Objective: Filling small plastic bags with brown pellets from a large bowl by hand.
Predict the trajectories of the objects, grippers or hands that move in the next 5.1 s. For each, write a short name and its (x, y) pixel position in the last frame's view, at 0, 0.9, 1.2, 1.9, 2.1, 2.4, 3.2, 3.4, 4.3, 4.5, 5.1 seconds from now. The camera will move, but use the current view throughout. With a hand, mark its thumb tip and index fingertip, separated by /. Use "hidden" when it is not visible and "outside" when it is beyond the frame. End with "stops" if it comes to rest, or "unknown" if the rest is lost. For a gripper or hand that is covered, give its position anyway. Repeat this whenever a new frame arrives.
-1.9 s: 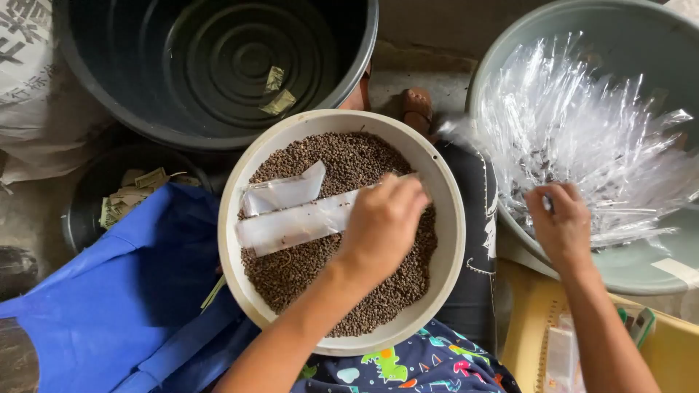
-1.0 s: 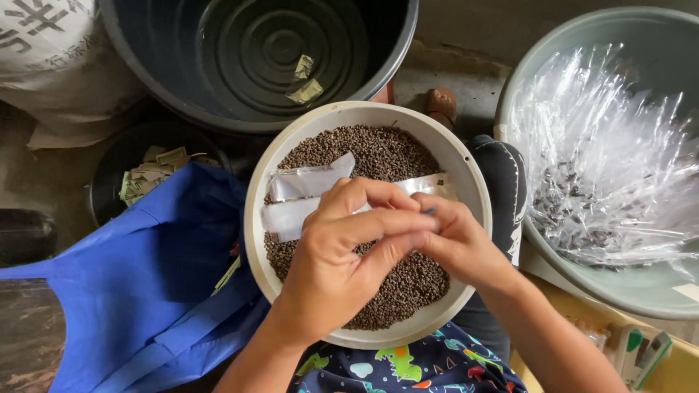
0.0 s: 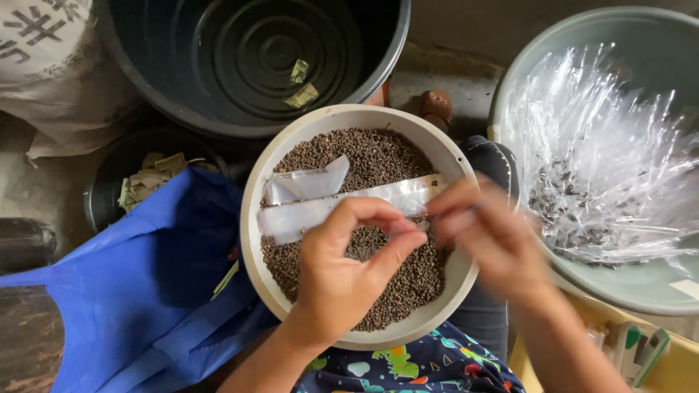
small blue plastic spoon: (435, 225) (521, 236) (546, 218) (468, 278) (459, 241) (452, 213) (470, 232) (475, 237) (443, 230) (402, 213) (434, 223)
small clear plastic bag: (415, 227) (427, 225) (444, 224) (406, 231) (410, 225) (415, 223) (379, 215) (421, 184) hidden hidden hidden
small clear plastic bag: hidden hidden hidden hidden hidden hidden hidden hidden (412, 200) (437, 279) (367, 289)
left hand: (422, 241)/(398, 214) (385, 219)/(394, 221) (405, 239)/(401, 245) (389, 189)/(396, 183) (408, 229)/(416, 207) (410, 221)/(416, 205) (354, 175)/(357, 178) (394, 142)/(397, 139) (441, 214)/(451, 209) (432, 298)/(427, 293) (407, 295)/(390, 280)
right hand: (446, 220)/(432, 210) (484, 233)/(476, 239) (508, 209)/(500, 211) (430, 275)/(420, 268) (434, 246)/(428, 243) (424, 210)/(435, 204) (401, 249)/(397, 248) (457, 239)/(455, 231) (440, 229)/(430, 189) (389, 241)/(380, 234) (443, 195)/(428, 216)

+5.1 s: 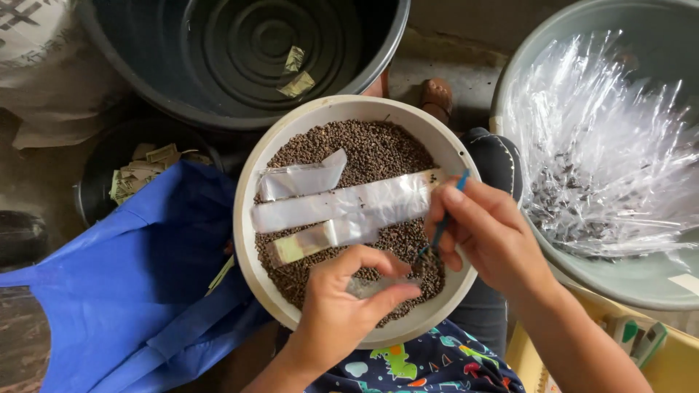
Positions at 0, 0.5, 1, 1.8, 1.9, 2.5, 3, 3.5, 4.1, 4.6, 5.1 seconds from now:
small blue plastic spoon: (443, 221) (467, 241) (492, 262) (460, 224) (447, 266) (495, 250) (604, 206) (386, 231) (453, 244) (473, 243) (490, 242)
small clear plastic bag: (374, 287) (386, 254) (419, 229) (410, 232) (403, 269) (426, 187) hidden hidden hidden hidden hidden
small clear plastic bag: hidden hidden hidden hidden hidden hidden (442, 188) (394, 294) (385, 280) (414, 238) (436, 253)
left hand: (415, 295)/(398, 279) (452, 270)/(419, 240) (371, 198)/(374, 191) (414, 255)/(407, 236) (402, 253)/(402, 241) (383, 129)/(388, 133) (446, 200)/(454, 192) (391, 344)/(353, 323) (432, 291)/(414, 261) (441, 263)/(437, 255) (466, 273)/(444, 213)
right hand: (453, 192)/(437, 213) (390, 252)/(390, 249) (443, 254)/(438, 248) (430, 231)/(424, 227) (420, 276)/(426, 297) (472, 238)/(471, 252) (594, 194)/(573, 191) (385, 248)/(369, 244) (456, 233)/(451, 249) (417, 255)/(411, 202) (459, 238)/(450, 226)

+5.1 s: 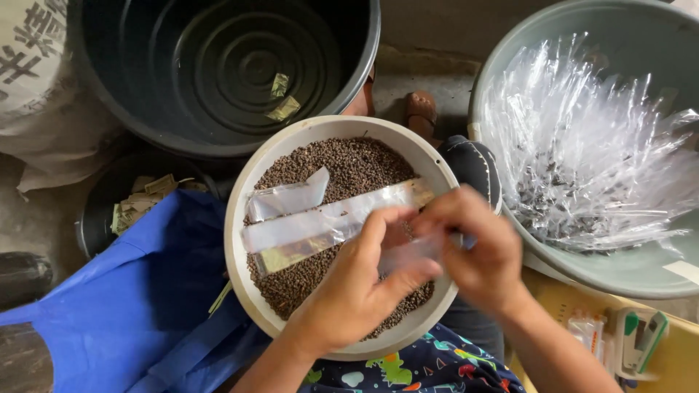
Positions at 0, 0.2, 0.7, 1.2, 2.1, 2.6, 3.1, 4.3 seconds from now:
small blue plastic spoon: (463, 239) (456, 255) (439, 294) (424, 223) hidden hidden (422, 238) hidden
small clear plastic bag: (410, 253) (410, 212) (379, 240) (397, 235) (350, 220) (565, 172) hidden hidden
small clear plastic bag: hidden hidden hidden hidden hidden hidden (385, 216) (364, 249)
left hand: (434, 271)/(414, 214) (374, 232)/(383, 222) (360, 209)/(370, 205) (386, 235)/(394, 222) (301, 175)/(305, 179) (435, 196)/(427, 188) (415, 213)/(418, 203) (392, 263)/(349, 238)
right hand: (435, 237)/(423, 226) (463, 204)/(460, 196) (417, 286)/(391, 272) (398, 225)/(403, 225) (398, 270)/(399, 273) (563, 195)/(566, 187) (427, 222)/(415, 185) (375, 271)/(366, 259)

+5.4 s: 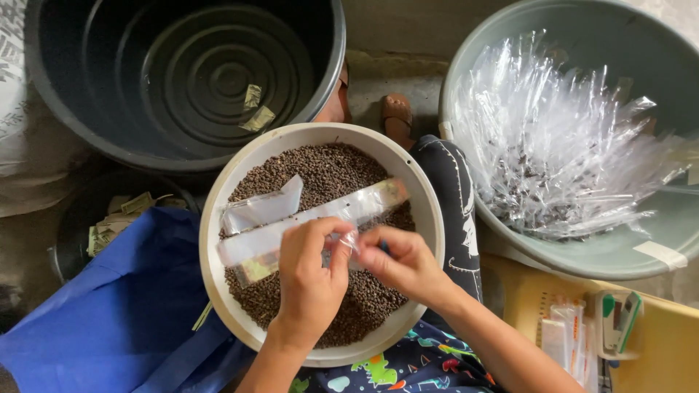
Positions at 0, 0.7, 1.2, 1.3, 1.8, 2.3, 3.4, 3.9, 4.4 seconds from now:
small blue plastic spoon: hidden (392, 231) (515, 195) (533, 189) (437, 226) (356, 239) hidden (380, 312) (448, 257)
small clear plastic bag: (349, 242) (368, 233) (440, 153) (507, 162) hidden hidden hidden hidden hidden
small clear plastic bag: hidden hidden hidden hidden (374, 209) (288, 323) (385, 247) (329, 253) (334, 257)
left hand: (348, 245)/(347, 227) (368, 234)/(366, 233) (365, 159)/(364, 147) (402, 191)/(405, 184) (399, 212)/(390, 213) (316, 341)/(214, 320) (409, 270)/(392, 230) (332, 253)/(333, 232) (334, 262)/(331, 243)
right hand: (364, 257)/(358, 256) (382, 244)/(372, 216) (485, 193)/(480, 194) (518, 180)/(523, 181) (451, 199)/(431, 192) (352, 253)/(354, 263) (404, 248)/(395, 244) (354, 317)/(349, 309) (342, 275)/(349, 270)

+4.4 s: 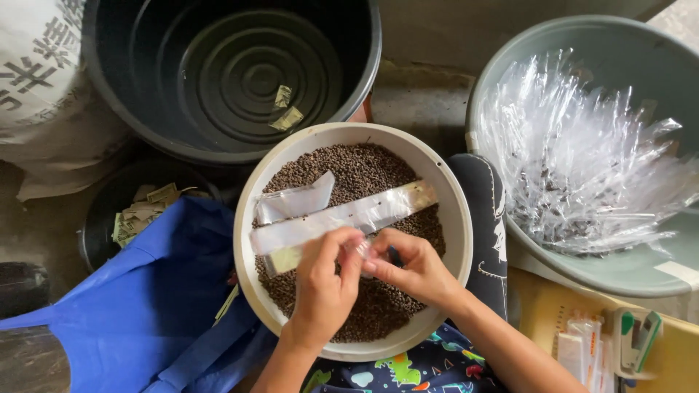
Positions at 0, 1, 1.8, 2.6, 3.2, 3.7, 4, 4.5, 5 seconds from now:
small blue plastic spoon: (471, 256) (557, 193) (365, 242) (468, 197) (506, 176) (429, 218) (393, 238) hidden hidden
small clear plastic bag: (360, 250) (511, 147) hidden hidden hidden hidden hidden hidden hidden
small clear plastic bag: hidden hidden (396, 257) (370, 296) (425, 209) (384, 220) (367, 234) (380, 230) (470, 139)
left hand: (361, 254)/(360, 235) (415, 178)/(421, 177) (395, 279)/(377, 265) (394, 260)/(375, 233) (382, 250)/(390, 267) (364, 257)/(382, 247) (360, 233)/(360, 223) (400, 255)/(398, 237) (404, 158)/(403, 174)
right hand: (366, 268)/(373, 264) (544, 183)/(545, 181) (373, 251)/(366, 238) (487, 189)/(463, 192) (479, 171)/(480, 179) (388, 226)/(380, 224) (373, 243)/(371, 254) (396, 235)/(391, 209) (513, 189)/(503, 193)

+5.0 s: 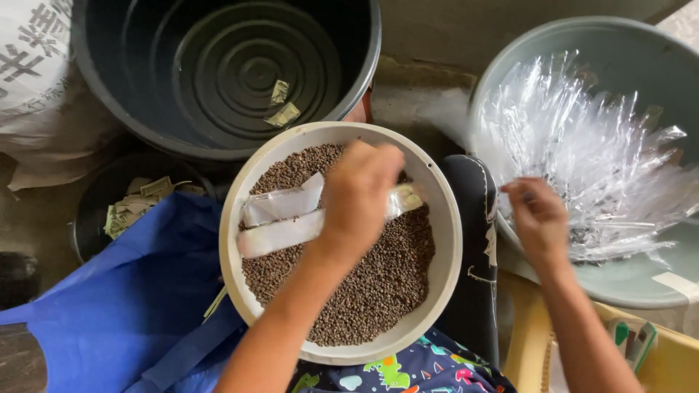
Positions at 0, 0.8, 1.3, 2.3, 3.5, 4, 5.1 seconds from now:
small blue plastic spoon: hidden (376, 221) (406, 224) (464, 239) (408, 253) (554, 204) (350, 244)
small clear plastic bag: hidden (389, 274) (357, 303) (387, 222) (372, 239) (488, 138) hidden
left hand: (399, 156)/(398, 173) (398, 293)/(382, 283) (388, 299)/(369, 292) (345, 207)/(354, 208) (364, 214)/(367, 219) (402, 159)/(407, 159) (318, 315)/(242, 293)
right hand: (512, 189)/(502, 192) (375, 254)/(354, 238) (409, 199)/(400, 223) (426, 241)/(425, 246) (387, 247)/(380, 253) (532, 197)/(533, 189) (350, 264)/(345, 266)

